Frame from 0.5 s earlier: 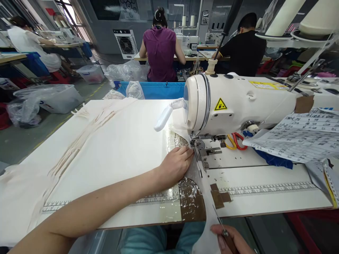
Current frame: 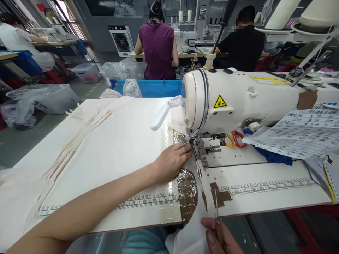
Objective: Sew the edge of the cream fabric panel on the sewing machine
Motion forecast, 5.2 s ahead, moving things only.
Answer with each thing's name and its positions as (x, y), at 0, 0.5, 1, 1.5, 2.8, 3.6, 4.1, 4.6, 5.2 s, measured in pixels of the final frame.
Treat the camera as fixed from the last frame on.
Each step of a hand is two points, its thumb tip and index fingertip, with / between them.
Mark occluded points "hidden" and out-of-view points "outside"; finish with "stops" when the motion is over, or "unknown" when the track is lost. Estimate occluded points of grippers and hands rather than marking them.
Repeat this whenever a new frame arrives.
cream fabric panel: (200, 205) (202, 202) (200, 199) (195, 189) (179, 190) (187, 168) stops
wooden-handled awl: hidden (221, 206) (216, 191) (208, 179) (180, 186) (199, 161) stops
left hand: (182, 158)/(193, 152) (184, 152)/(193, 151) (184, 150)/(193, 149) (184, 150)/(192, 148) (192, 150)/(188, 152) (189, 144)/(191, 148) stops

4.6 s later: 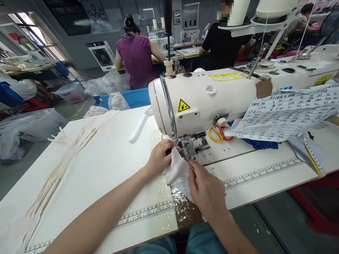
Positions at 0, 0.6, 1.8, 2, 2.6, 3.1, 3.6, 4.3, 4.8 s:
cream fabric panel: (179, 170) (178, 170) (189, 199) (189, 201) (190, 199) (190, 196) (188, 188) (178, 178) (184, 179)
wooden-handled awl: (189, 162) (188, 163) (207, 206) (207, 208) (202, 200) (198, 195) (194, 189) (190, 181) (209, 184)
left hand: (178, 149)/(178, 151) (176, 150)/(178, 150) (180, 160)/(182, 157) (179, 166)/(184, 155) (180, 167)/(183, 153) (182, 171)/(185, 156) (182, 174)/(186, 158) (172, 158)/(179, 149) (181, 170)/(184, 156)
right hand: (193, 169)/(189, 161) (192, 169)/(188, 161) (211, 216)/(205, 204) (211, 217)/(203, 202) (209, 208)/(200, 193) (207, 201)/(195, 183) (202, 194)/(192, 179) (194, 187)/(187, 176) (209, 192)/(203, 178)

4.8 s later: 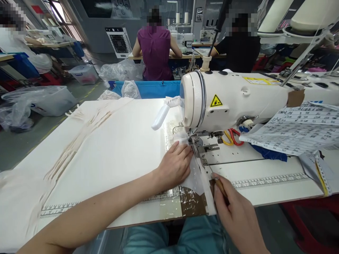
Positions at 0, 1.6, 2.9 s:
cream fabric panel: (192, 173) (179, 139) (178, 130)
wooden-handled awl: (217, 181) hidden (190, 159)
left hand: (190, 164)/(194, 152) (194, 167)/(193, 153) (187, 156)/(188, 150)

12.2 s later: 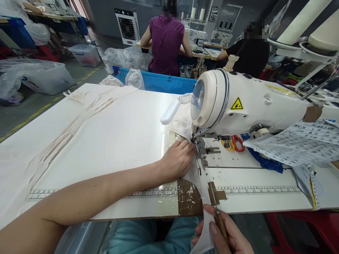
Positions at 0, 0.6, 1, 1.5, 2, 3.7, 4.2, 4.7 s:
cream fabric panel: (201, 190) (193, 201) (195, 182) (192, 175) (191, 175) (209, 204) (194, 206) (200, 201)
wooden-handled awl: hidden (203, 212) (206, 168) (199, 158) (200, 157) hidden hidden hidden
left hand: (191, 158)/(192, 152) (190, 144)/(190, 148) (191, 145)/(191, 147) (192, 143)/(191, 146) (192, 143)/(190, 145) (186, 157)/(196, 153) (183, 157)/(194, 151) (187, 150)/(194, 149)

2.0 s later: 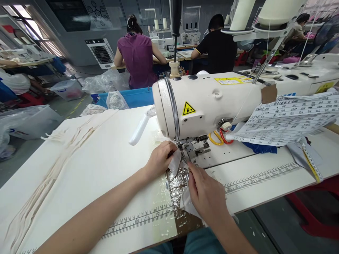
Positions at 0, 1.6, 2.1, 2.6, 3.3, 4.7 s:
cream fabric panel: (183, 185) (207, 211) (194, 219) (198, 211) (194, 205) (177, 196)
wooden-handled awl: (188, 164) hidden hidden hidden (208, 194) (189, 190)
left hand: (177, 151)/(176, 153) (175, 167)/(185, 159) (173, 167)/(183, 157) (173, 159)/(182, 156) (174, 160)/(182, 157) (179, 161)/(180, 158)

